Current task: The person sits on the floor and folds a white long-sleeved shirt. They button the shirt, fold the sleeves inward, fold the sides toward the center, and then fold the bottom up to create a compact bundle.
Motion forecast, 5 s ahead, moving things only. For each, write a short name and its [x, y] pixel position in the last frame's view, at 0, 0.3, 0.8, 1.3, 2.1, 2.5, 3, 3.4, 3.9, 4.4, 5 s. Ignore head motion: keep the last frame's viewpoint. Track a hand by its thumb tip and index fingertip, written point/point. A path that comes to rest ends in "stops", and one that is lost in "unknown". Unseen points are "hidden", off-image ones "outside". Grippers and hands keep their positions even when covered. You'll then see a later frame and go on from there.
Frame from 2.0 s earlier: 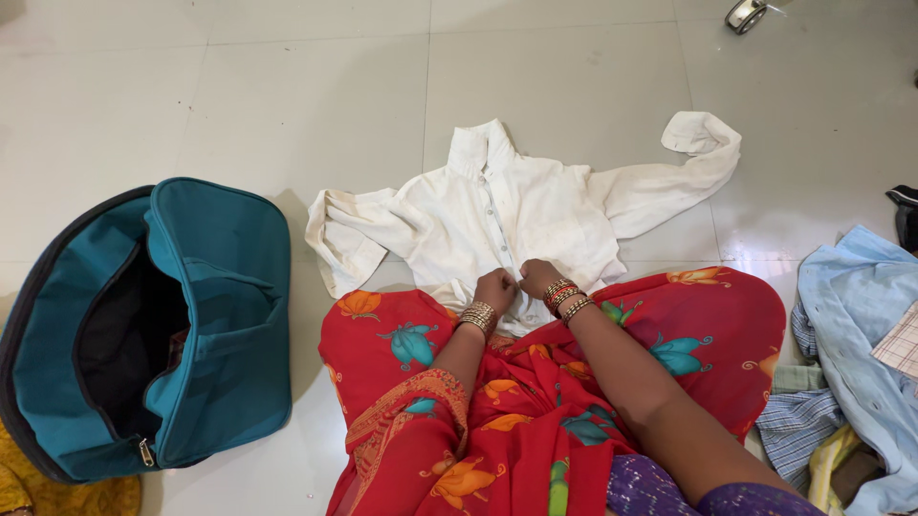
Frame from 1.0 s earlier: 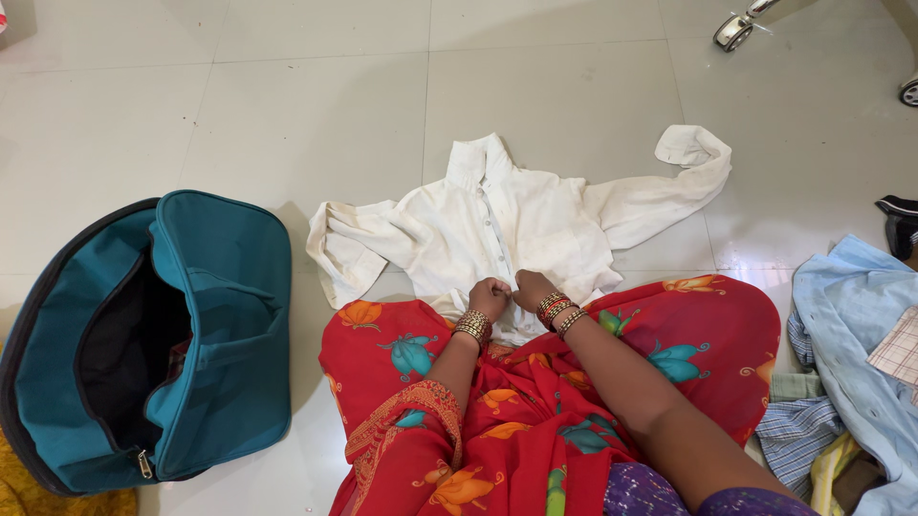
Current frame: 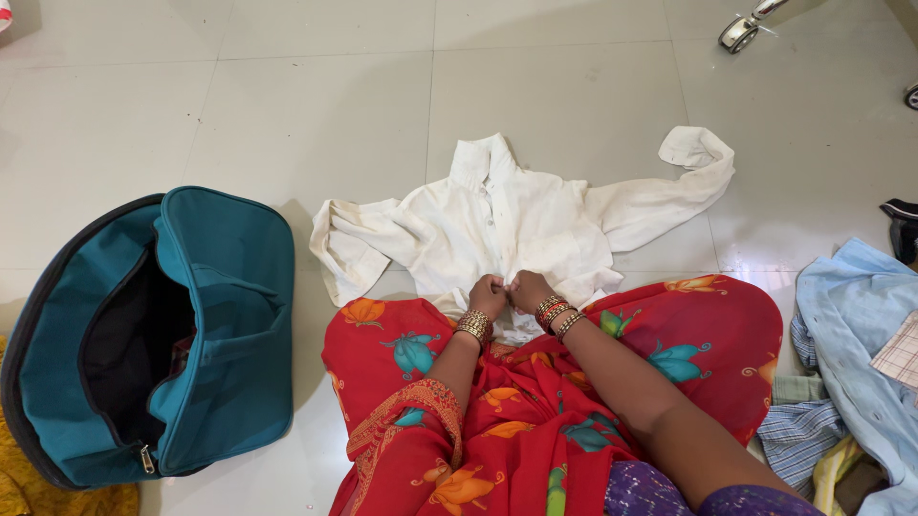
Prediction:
white long-sleeved shirt: [506, 238] [505, 239] [507, 244] [510, 251] stops
left hand: [507, 285]/[502, 283] [502, 283]/[498, 279] [514, 300]/[500, 289] [525, 313]/[517, 307] [505, 303]/[507, 294] [505, 298]/[503, 298] [502, 296]/[504, 292] [502, 294]/[501, 288] [501, 288]/[495, 284] stops
right hand: [507, 289]/[514, 293] [507, 289]/[511, 291] [515, 279]/[519, 274] [522, 288]/[528, 284] [517, 293]/[519, 291] [515, 299]/[519, 301] [515, 296]/[518, 293] [514, 297]/[517, 294] [508, 295]/[511, 289] stops

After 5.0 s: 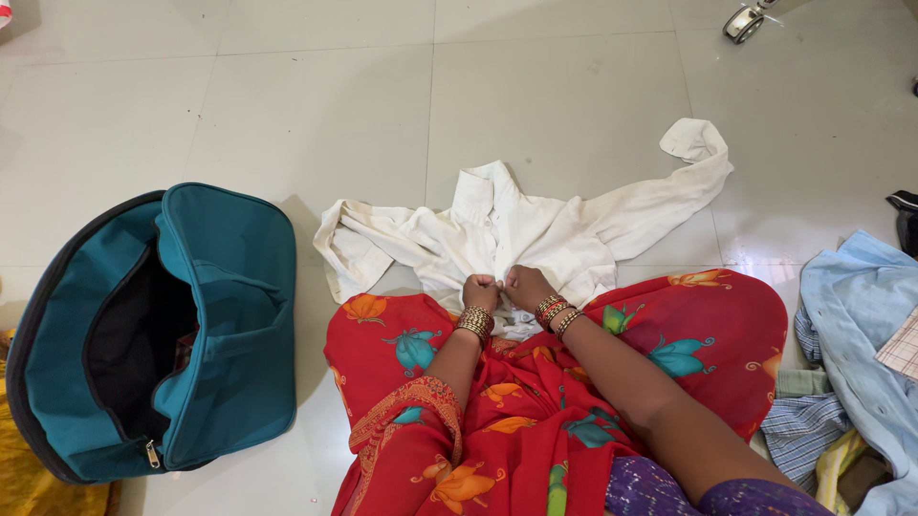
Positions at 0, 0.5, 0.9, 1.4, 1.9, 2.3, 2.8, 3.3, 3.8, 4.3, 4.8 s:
left hand: [503, 278]/[491, 277] [501, 279]/[492, 277] [511, 292]/[500, 282] [524, 313]/[518, 303] [514, 287]/[513, 286] [502, 286]/[504, 283] [505, 292]/[502, 289] [510, 285]/[506, 282] [507, 283]/[506, 281] [508, 274]/[506, 279] [505, 277]/[499, 274]
right hand: [502, 286]/[511, 288] [509, 285]/[511, 289] [523, 275]/[519, 276] [517, 272]/[516, 268] [519, 289]/[528, 271] [527, 284]/[528, 279] [524, 282]/[526, 277] [517, 280]/[517, 275] [515, 283]/[517, 278] [512, 284]/[514, 280] [507, 284]/[513, 281]

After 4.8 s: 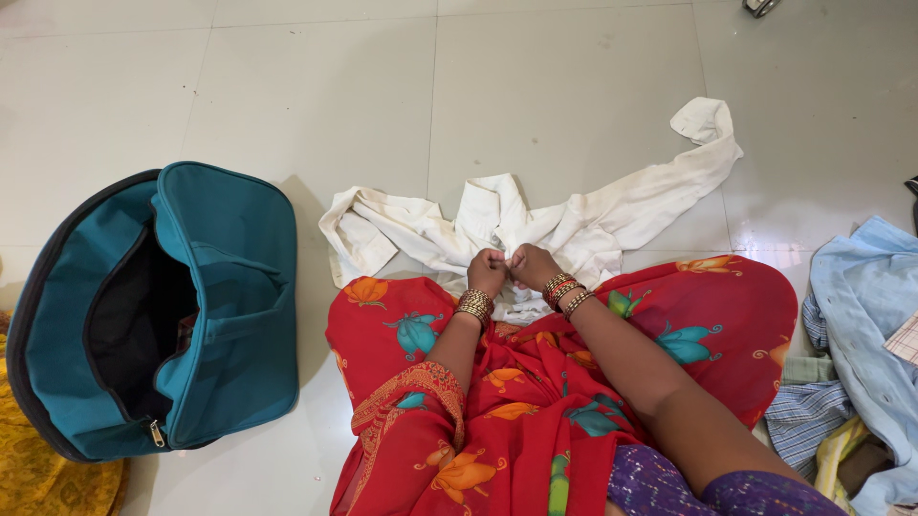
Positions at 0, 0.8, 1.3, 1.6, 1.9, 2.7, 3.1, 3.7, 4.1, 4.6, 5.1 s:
left hand: [508, 262]/[502, 258] [519, 274]/[507, 268] [523, 285]/[519, 282] [510, 258]/[515, 236] [509, 257]/[506, 226] [497, 252]/[498, 237] [513, 252]/[510, 252] [485, 241]/[488, 241] [481, 233]/[484, 237] [477, 236]/[481, 246] [457, 228]/[459, 223]
right hand: [511, 270]/[517, 266] [522, 247]/[522, 244] [521, 273]/[527, 247] [518, 280]/[528, 255] [516, 290]/[527, 259] [519, 244]/[516, 219] [517, 252]/[520, 213] [538, 226]/[543, 218] [549, 208]/[560, 194] [556, 210]/[551, 211] [572, 200]/[574, 195]

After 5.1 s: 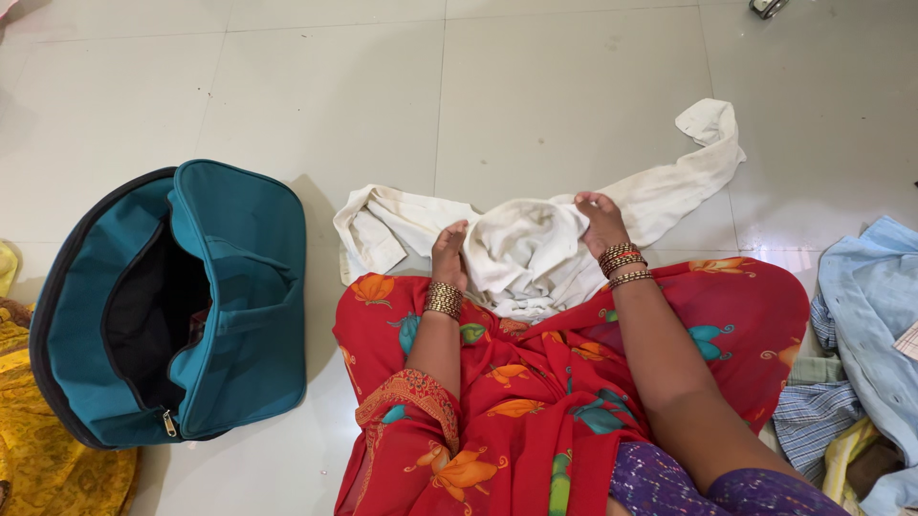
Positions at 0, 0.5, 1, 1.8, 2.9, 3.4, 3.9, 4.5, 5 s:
left hand: [463, 228]/[465, 223] [464, 228]/[460, 226] [530, 294]/[532, 279] [510, 263]/[517, 249] [514, 253]/[510, 258] [510, 252]/[505, 255] [503, 253]/[501, 255] [506, 255]/[507, 258] [516, 252]/[507, 256]
right hand: [578, 200]/[580, 196] [577, 217]/[597, 205] [562, 214]/[570, 219] [539, 248]/[545, 247] [521, 251]/[523, 253] [516, 255]/[521, 255] [518, 258]/[512, 255] [516, 257]/[514, 256] [515, 255]/[518, 261]

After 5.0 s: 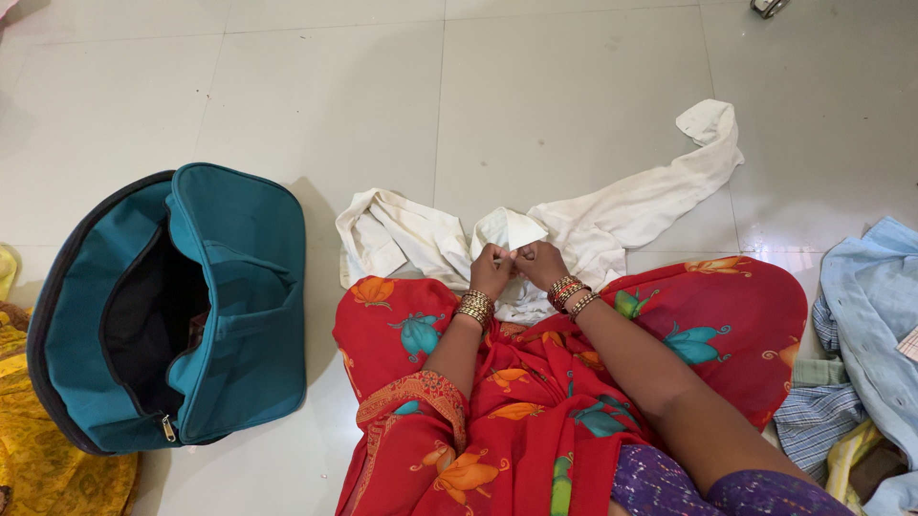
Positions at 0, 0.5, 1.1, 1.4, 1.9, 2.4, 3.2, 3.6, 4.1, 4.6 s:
left hand: [513, 253]/[505, 257] [506, 255]/[502, 257] [501, 255]/[500, 258] [503, 252]/[507, 255] [505, 252]/[499, 254] [499, 251]/[495, 251] [461, 242]/[452, 235] [429, 247]/[419, 244] [434, 256]/[416, 238] [413, 257]/[387, 249]
right hand: [512, 256]/[516, 262] [510, 257]/[514, 261] [510, 258]/[512, 258] [511, 254]/[512, 256] [510, 255]/[511, 256] [510, 255]/[510, 256] [559, 223]/[557, 221] [624, 230]/[630, 228] [603, 246]/[593, 220] [622, 243]/[632, 227]

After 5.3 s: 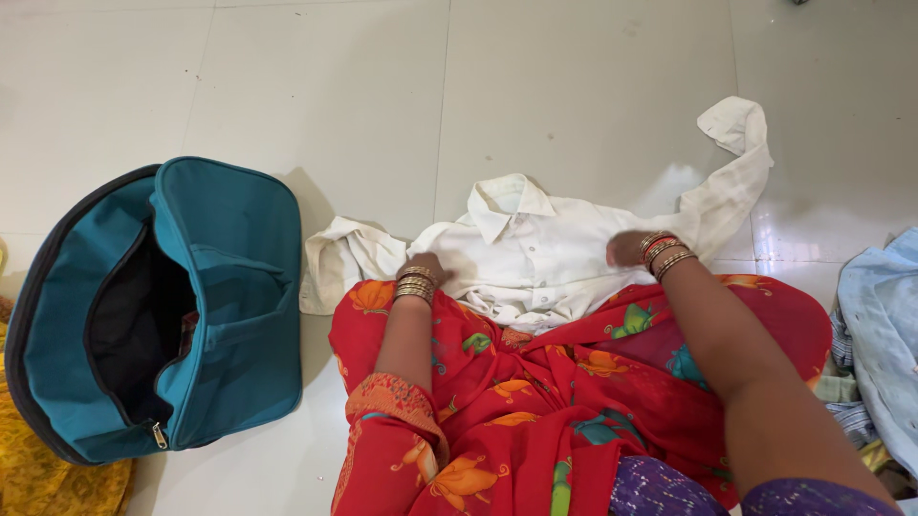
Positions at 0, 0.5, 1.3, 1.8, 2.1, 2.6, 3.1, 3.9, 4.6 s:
left hand: [455, 275]/[434, 266] [433, 237]/[423, 233] [416, 244]/[417, 238] [426, 240]/[419, 241] [422, 237]/[417, 239] [414, 233]/[408, 233] [437, 241]/[420, 229] [399, 207]/[396, 209] [347, 252]/[341, 248]
right hand: [616, 264]/[615, 268] [628, 217]/[624, 195] [617, 211]/[615, 211] [582, 243]/[591, 225] [586, 229]/[596, 220] [592, 229]/[597, 225] [608, 208]/[615, 207] [646, 175]/[640, 168] [724, 191]/[723, 183]

